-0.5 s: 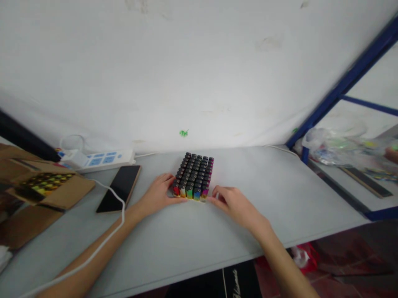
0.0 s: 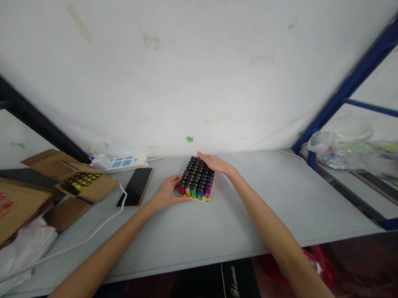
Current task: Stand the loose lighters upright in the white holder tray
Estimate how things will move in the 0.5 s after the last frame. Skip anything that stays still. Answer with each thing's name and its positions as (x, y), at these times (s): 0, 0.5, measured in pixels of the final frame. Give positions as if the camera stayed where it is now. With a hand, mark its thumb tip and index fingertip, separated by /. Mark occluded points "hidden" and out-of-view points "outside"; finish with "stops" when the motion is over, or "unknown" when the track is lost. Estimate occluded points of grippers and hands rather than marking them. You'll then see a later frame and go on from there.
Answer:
right hand: (195, 151)/(195, 161) (208, 159)/(208, 173)

